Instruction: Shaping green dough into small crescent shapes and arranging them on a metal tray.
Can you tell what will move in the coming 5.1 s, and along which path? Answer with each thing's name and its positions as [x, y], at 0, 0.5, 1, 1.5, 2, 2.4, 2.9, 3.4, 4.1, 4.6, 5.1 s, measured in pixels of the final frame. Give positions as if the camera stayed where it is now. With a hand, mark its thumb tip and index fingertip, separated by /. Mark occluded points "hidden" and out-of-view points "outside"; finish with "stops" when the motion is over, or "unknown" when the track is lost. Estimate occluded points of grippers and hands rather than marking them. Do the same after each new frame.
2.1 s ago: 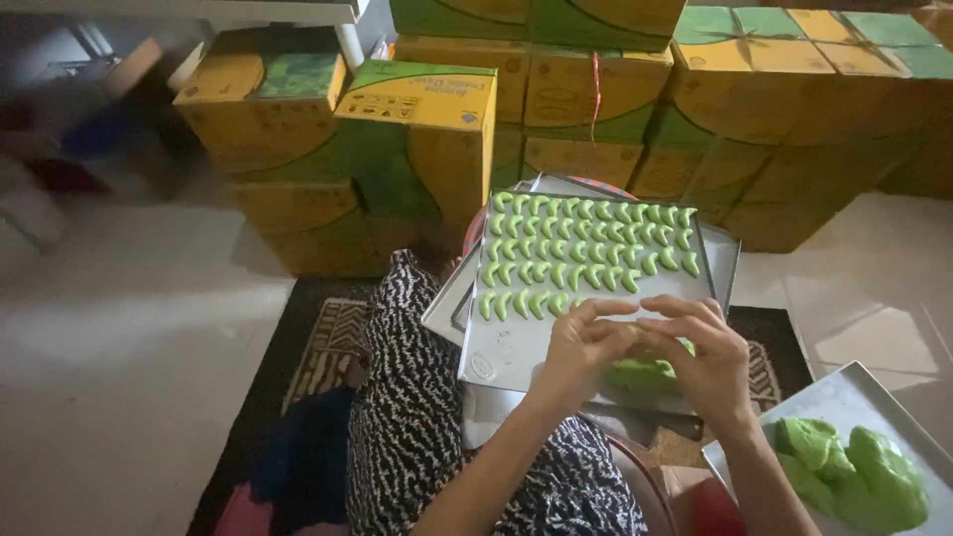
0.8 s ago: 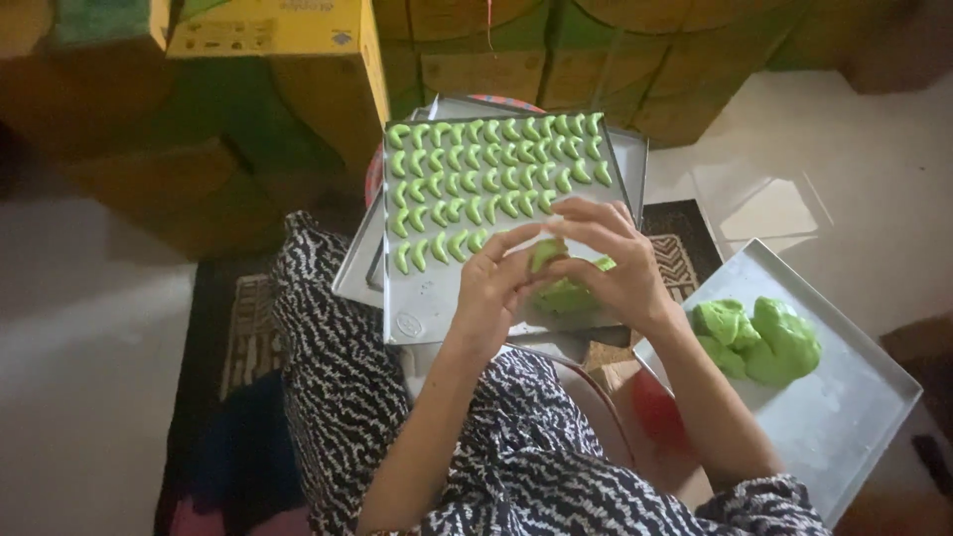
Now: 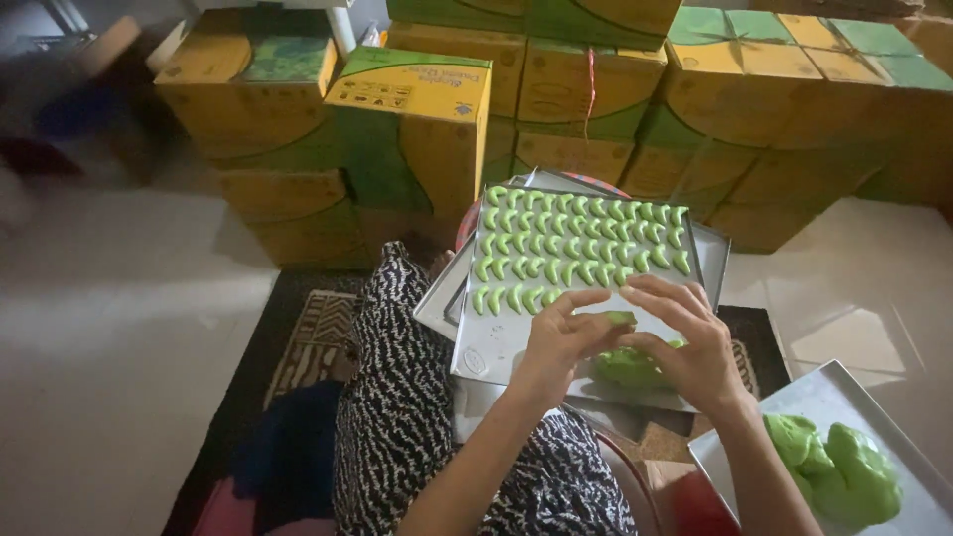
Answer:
small green dough piece: [618, 319] [613, 300] [596, 308] [589, 311] [591, 314] [591, 312] stops
left hand: [610, 319]/[607, 293] [581, 310]/[576, 284] [527, 288]/[532, 273] [528, 290]/[534, 276] [527, 291]/[534, 277] [525, 293]/[531, 278] [528, 293]/[535, 279] [531, 291]/[537, 279] [552, 292]/[557, 282] [576, 311]/[584, 295] [590, 323]/[598, 304]
right hand: [617, 339]/[624, 296] [621, 306]/[625, 292] [600, 310]/[597, 300] [596, 309]/[592, 300] [577, 301]/[580, 304] [588, 295]/[592, 301] [592, 306]/[590, 306] [610, 303]/[593, 305] [611, 372]/[607, 363] [618, 386]/[612, 360] [647, 390]/[613, 366]

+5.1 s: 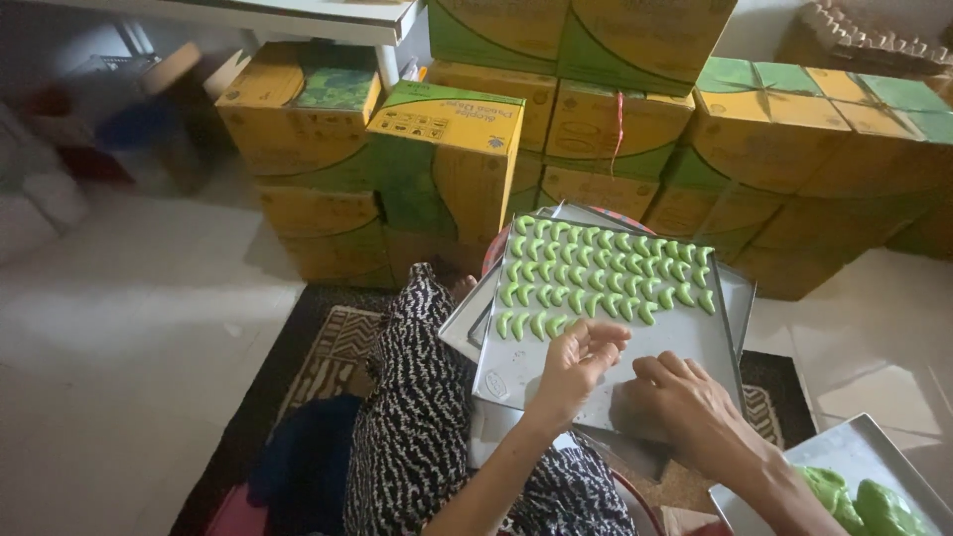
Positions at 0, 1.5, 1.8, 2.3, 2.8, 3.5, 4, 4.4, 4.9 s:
left hand: [614, 356]/[622, 338] [669, 357]/[674, 341] [677, 367]/[682, 351] [669, 363]/[682, 339] [667, 357]/[678, 357] [687, 383]/[692, 383] [660, 362]/[673, 357] [666, 371]/[675, 362] [663, 358]/[667, 360]
right hand: [669, 429]/[635, 402] [688, 377]/[691, 355] [695, 377]/[695, 363] [681, 376]/[685, 354] [677, 387]/[680, 363] [687, 386]/[686, 379] [688, 400]/[685, 383] [681, 404]/[678, 388] [691, 391]/[705, 351]

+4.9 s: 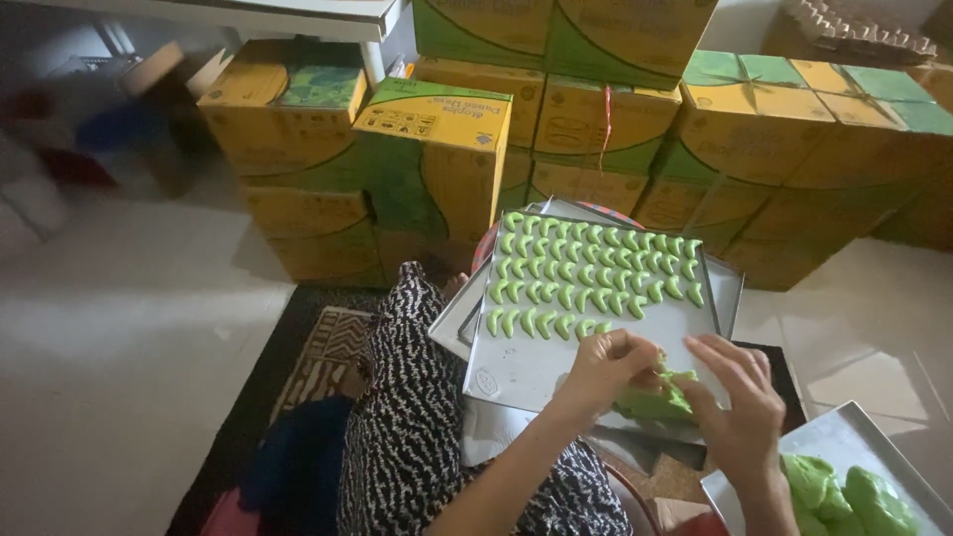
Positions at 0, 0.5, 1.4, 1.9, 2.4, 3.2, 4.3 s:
small green dough piece: [660, 365] [639, 363] [604, 368] hidden hidden hidden hidden
left hand: [651, 353]/[655, 355] [617, 310]/[667, 308] [568, 288]/[621, 275] [587, 298]/[648, 295] [559, 291]/[618, 279] [561, 293]/[616, 281] [573, 303]/[624, 294]
right hand: [679, 384]/[692, 345] [650, 372]/[645, 366] [624, 417]/[613, 375] [590, 429]/[604, 362] [625, 424]/[608, 371] [583, 439]/[596, 371] [591, 422]/[588, 366]

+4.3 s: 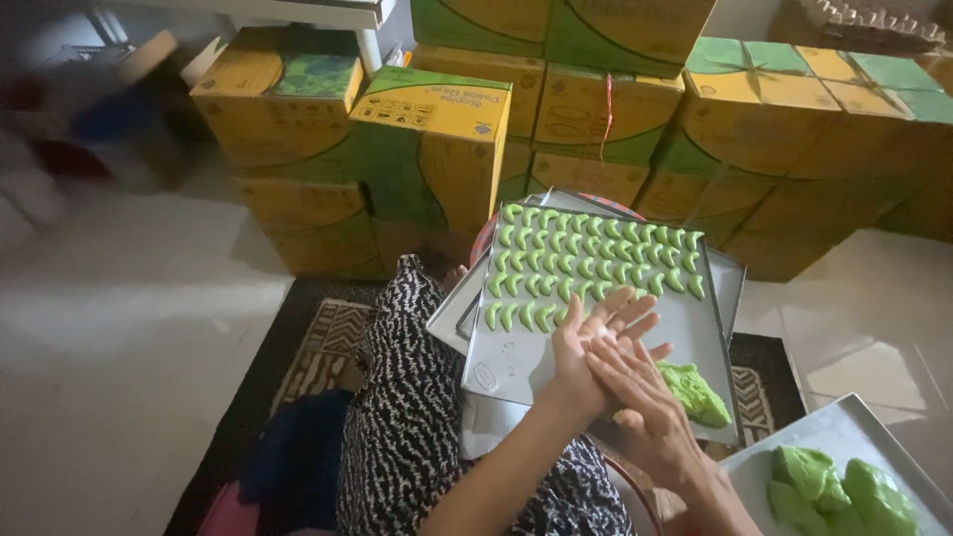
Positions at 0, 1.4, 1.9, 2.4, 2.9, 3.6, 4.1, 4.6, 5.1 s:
small green dough piece: hidden [630, 316] [631, 319] [648, 323] [627, 331] [615, 321] stops
left hand: [574, 296]/[626, 287] [611, 310]/[624, 309] [621, 317]/[630, 311] [563, 296]/[570, 286] [550, 297]/[558, 285] [560, 301]/[565, 292] [604, 329]/[614, 318] [628, 355]/[638, 342] [631, 362]/[645, 349]
right hand: [591, 416]/[588, 360] [636, 320]/[640, 306] [641, 316]/[639, 309] [654, 325]/[657, 314] [632, 326]/[627, 322] [645, 334]/[639, 325] [669, 404]/[647, 374] [664, 404]/[652, 384] [673, 394]/[657, 373]

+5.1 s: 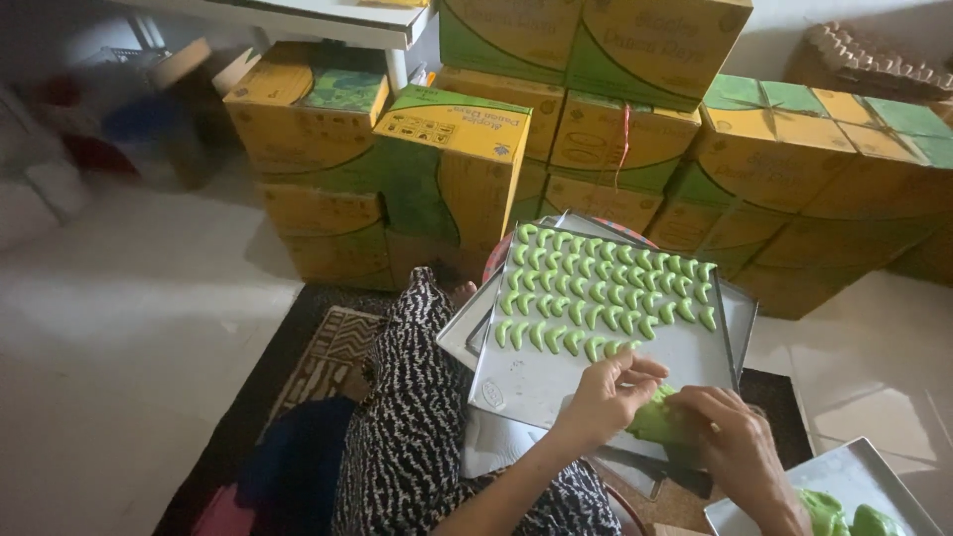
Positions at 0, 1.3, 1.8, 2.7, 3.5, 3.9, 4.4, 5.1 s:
left hand: [649, 390]/[663, 377] [663, 386]/[673, 370] [675, 398]/[676, 362] [654, 375]/[660, 369] [674, 394]/[675, 390] [649, 370]/[663, 364] [653, 385]/[661, 368] [665, 393]/[674, 382]
right hand: [689, 426]/[673, 402] [676, 403]/[673, 376] [686, 399]/[679, 378] [683, 432]/[669, 404] [682, 405]/[685, 391] [681, 419]/[672, 401] [694, 418]/[699, 380] [672, 404]/[673, 395]

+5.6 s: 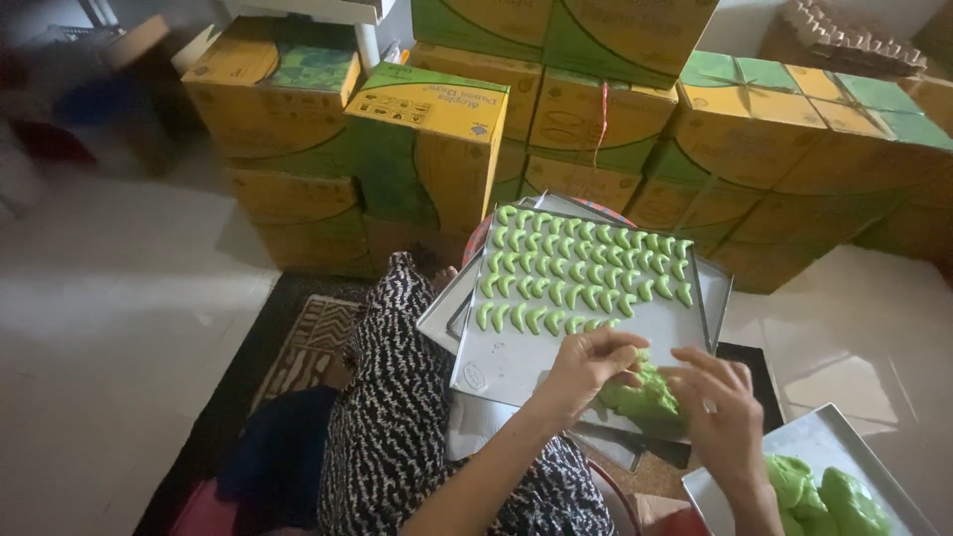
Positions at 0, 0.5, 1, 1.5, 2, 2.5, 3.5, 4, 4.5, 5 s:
left hand: [631, 359]/[644, 344] [635, 362]/[643, 347] [627, 348]/[643, 358] [628, 347]/[643, 365] [640, 364]/[661, 375] [566, 293]/[613, 282] [551, 292]/[603, 274] [570, 300]/[629, 286] [547, 288]/[600, 271] [560, 300]/[616, 291]
right hand: [674, 386]/[664, 377] [671, 392]/[669, 379] [653, 370]/[650, 350] [640, 370]/[644, 345] [646, 366]/[651, 353] [582, 423]/[577, 372] [570, 426]/[581, 370] [573, 413]/[585, 353] [598, 438]/[579, 377] [596, 434]/[578, 362]

